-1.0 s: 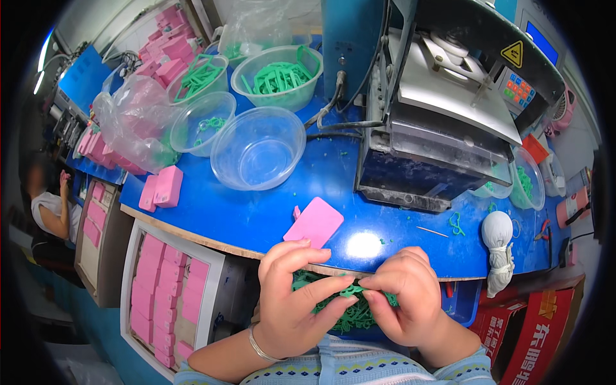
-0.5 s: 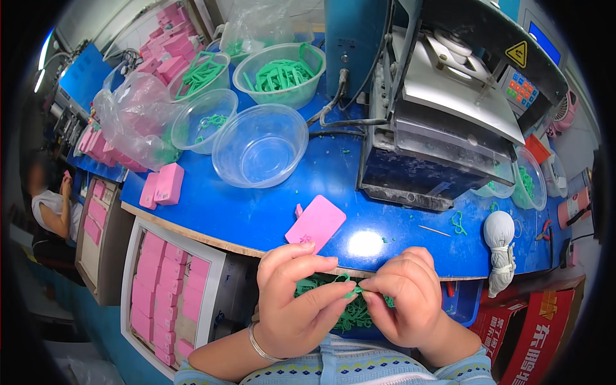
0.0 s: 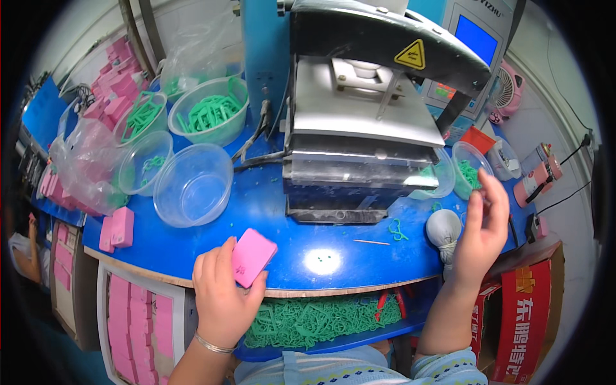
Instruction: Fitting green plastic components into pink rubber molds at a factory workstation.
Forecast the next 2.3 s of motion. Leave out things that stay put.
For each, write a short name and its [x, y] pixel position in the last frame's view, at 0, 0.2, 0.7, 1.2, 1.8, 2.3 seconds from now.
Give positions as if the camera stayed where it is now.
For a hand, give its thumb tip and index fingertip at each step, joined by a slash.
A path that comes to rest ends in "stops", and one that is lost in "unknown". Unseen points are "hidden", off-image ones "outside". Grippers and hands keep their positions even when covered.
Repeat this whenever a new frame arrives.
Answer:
pink rubber mold: [252, 256] [281, 289] [295, 321] [294, 330] [298, 325] [297, 324]
left hand: [259, 279]/[230, 241] [273, 306]/[259, 264] [289, 313]/[277, 284] [301, 327]/[302, 298] [296, 322]/[294, 305] [295, 322]/[287, 301]
right hand: [473, 198]/[479, 180] [369, 311]/[363, 273] [304, 302]/[313, 290] [307, 321]/[311, 295] [315, 318]/[305, 301] [308, 315]/[302, 308]

